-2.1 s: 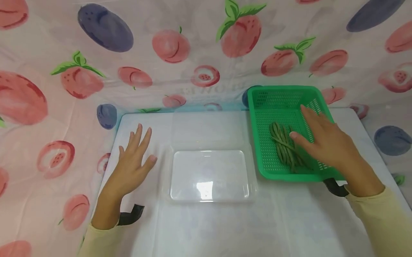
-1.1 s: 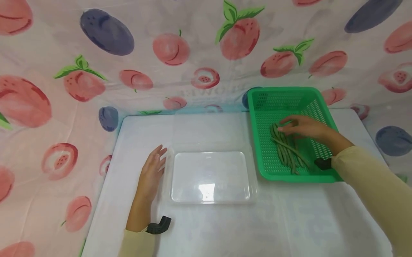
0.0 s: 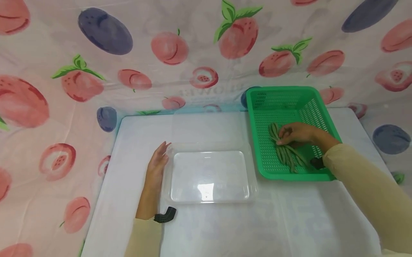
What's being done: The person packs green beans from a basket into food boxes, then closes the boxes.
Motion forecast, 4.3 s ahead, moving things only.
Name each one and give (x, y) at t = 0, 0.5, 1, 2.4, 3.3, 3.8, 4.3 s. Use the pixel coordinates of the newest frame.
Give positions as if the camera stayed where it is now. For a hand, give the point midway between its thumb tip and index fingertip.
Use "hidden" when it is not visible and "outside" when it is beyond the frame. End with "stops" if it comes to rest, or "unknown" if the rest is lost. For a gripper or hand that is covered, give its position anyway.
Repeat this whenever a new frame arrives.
green bean: (289, 147) (289, 148) (289, 148) (289, 144) (277, 141) (266, 138) (249, 140)
right hand: (279, 141) (279, 142) (280, 141) (283, 128) (274, 125) (266, 125) (250, 129)

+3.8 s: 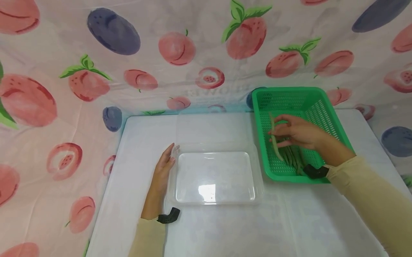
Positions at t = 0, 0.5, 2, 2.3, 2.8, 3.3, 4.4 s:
green bean: (274, 139) (257, 142) (223, 153) (216, 156) (206, 161) (198, 164) (189, 170)
right hand: (272, 126) (256, 129) (221, 142) (214, 145) (204, 150) (196, 153) (193, 156)

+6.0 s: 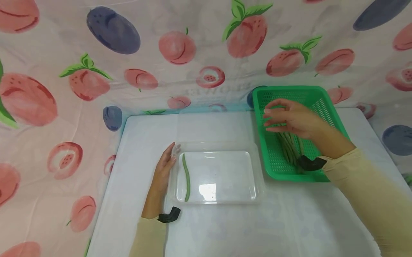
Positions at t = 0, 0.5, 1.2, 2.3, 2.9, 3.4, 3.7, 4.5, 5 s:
green bean: (301, 147) (301, 147) (301, 147) (296, 147) (296, 145) (291, 141) (291, 140) (278, 133) (265, 136)
right hand: (266, 111) (289, 112) (293, 119) (286, 128) (287, 128) (290, 117) (289, 116) (281, 116) (270, 117)

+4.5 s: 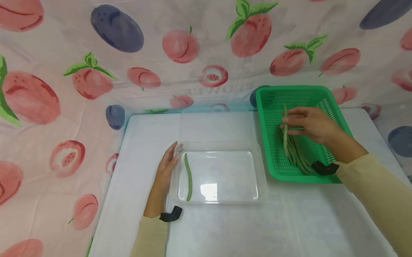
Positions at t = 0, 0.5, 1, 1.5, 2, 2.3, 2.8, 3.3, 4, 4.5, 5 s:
green bean: (285, 132) (276, 132) (264, 139) (253, 142) (239, 148) (234, 150) (227, 153) (216, 157) (208, 161) (204, 163) (200, 168)
right hand: (284, 116) (273, 117) (262, 126) (250, 127) (236, 133) (230, 135) (223, 138) (212, 142) (203, 147) (199, 149) (200, 149)

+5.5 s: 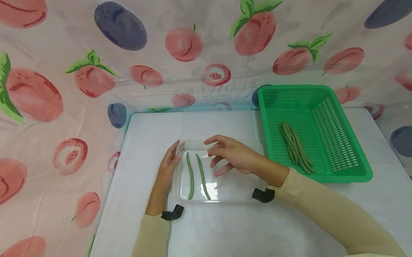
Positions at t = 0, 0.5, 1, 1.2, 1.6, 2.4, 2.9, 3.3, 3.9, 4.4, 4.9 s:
right hand: (207, 147) (229, 128) (272, 107) (288, 107) (297, 114) (293, 123) (290, 128) (288, 132) (292, 130) (291, 130) (296, 135)

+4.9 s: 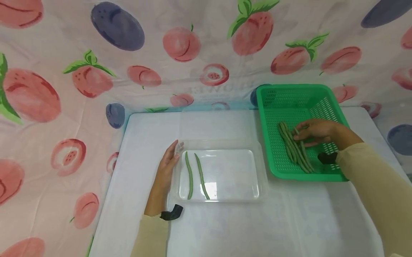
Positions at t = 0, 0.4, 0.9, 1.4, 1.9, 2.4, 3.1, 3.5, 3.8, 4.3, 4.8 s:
green bean: (303, 148) (300, 145) (291, 138) (284, 136) (274, 139) (263, 142) (245, 150) (236, 154) (232, 157) (224, 159) (217, 161)
right hand: (294, 134) (289, 125) (283, 119) (276, 125) (268, 127) (257, 132) (238, 141) (230, 145) (226, 148) (220, 148) (214, 150)

